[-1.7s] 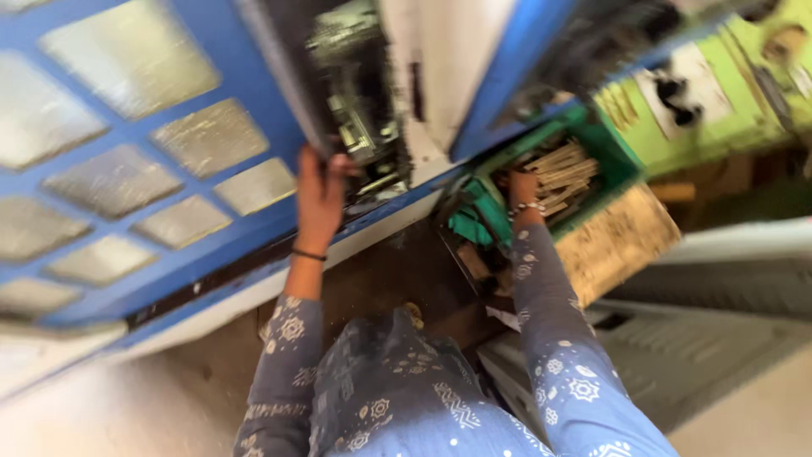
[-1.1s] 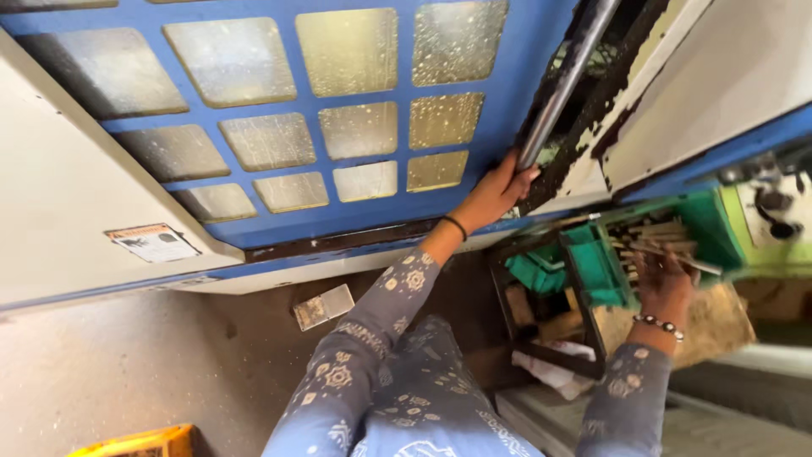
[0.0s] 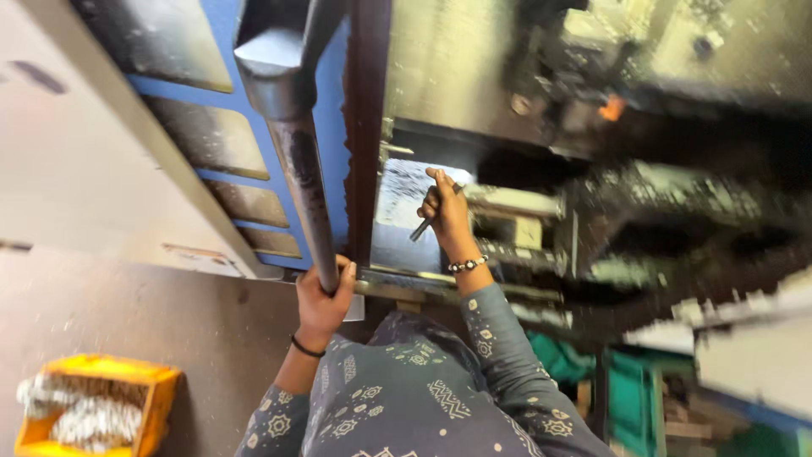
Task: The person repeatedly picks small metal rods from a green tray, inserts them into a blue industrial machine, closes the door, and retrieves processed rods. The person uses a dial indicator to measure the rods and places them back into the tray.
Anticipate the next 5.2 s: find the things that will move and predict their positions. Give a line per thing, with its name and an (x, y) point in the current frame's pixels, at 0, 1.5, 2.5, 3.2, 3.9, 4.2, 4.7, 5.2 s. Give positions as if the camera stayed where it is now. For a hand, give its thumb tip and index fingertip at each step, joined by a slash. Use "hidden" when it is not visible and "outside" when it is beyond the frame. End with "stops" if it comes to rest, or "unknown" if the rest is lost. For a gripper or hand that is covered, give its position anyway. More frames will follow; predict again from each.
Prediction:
blue sliding machine door with windows: (241, 146) (223, 204) (266, 189) (270, 192) (299, 226) (327, 214) (418, 191) (451, 228)
unmachined metal rod: (435, 213) (396, 153) (392, 149) (392, 151) (392, 151) (392, 151) hidden hidden
machined metal rod: hidden (407, 207) (396, 181) (546, 339) (632, 399) (679, 430) outside outside
left hand: (352, 264)/(349, 267) (320, 277)/(319, 276) (330, 275)/(327, 281) (328, 244)/(308, 244) (301, 218)/(297, 216) (336, 230)/(327, 226) (489, 260)/(462, 258) (571, 414)/(545, 372)
right hand: (440, 172)/(428, 172) (408, 175)/(431, 159) (374, 174)/(414, 156) (550, 329)/(536, 322) outside outside outside outside/(630, 443)

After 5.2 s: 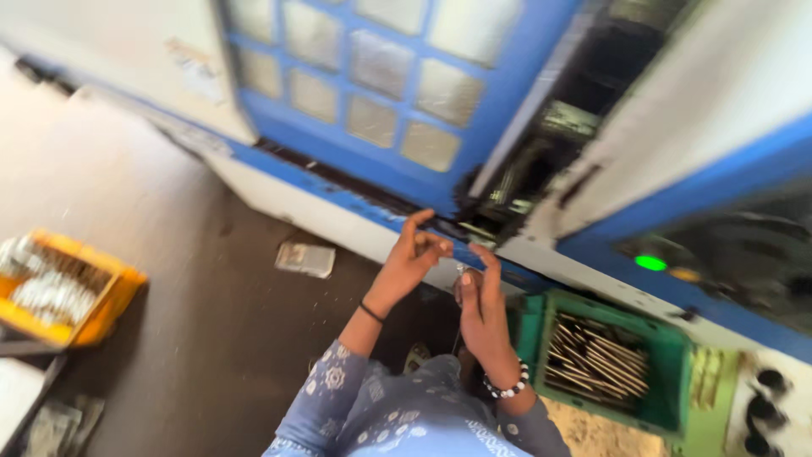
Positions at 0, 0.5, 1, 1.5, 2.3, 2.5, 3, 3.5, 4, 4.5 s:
machined metal rod: (462, 282) (240, 308) (45, 331) outside outside outside outside outside outside outside
left hand: (439, 247)/(428, 212) (226, 314)/(218, 288) (28, 358)/outside outside outside outside outside outside outside outside
right hand: (465, 275)/(470, 248) (240, 317)/(221, 257) (53, 346)/(53, 336) outside outside outside outside outside outside outside

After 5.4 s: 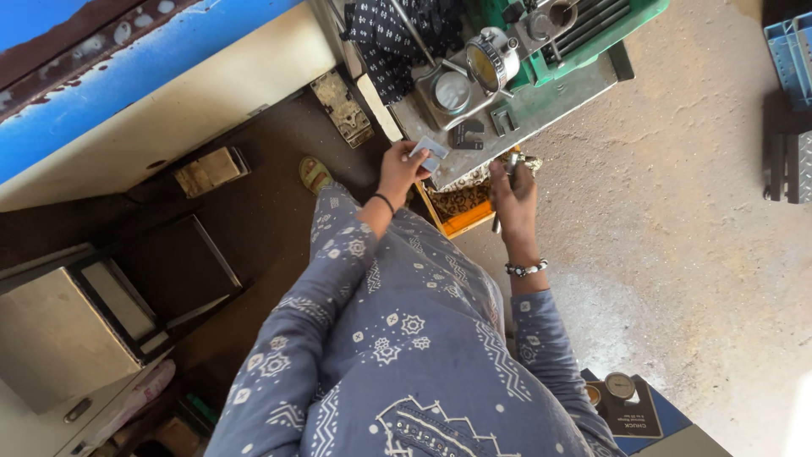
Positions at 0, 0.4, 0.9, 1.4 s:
machined metal rod: (504, 193) (451, 191) (324, 157) (190, 170)
machined metal rod: (412, 30) (412, 30) (402, 14) (425, 20)
left hand: (424, 151)/(423, 149) (439, 160)/(431, 150) (327, 130)/(335, 131) (185, 147)/(204, 147)
right hand: (494, 167)/(498, 178) (465, 153)/(461, 142) (415, 28)/(416, 19) (421, 37)/(433, 25)

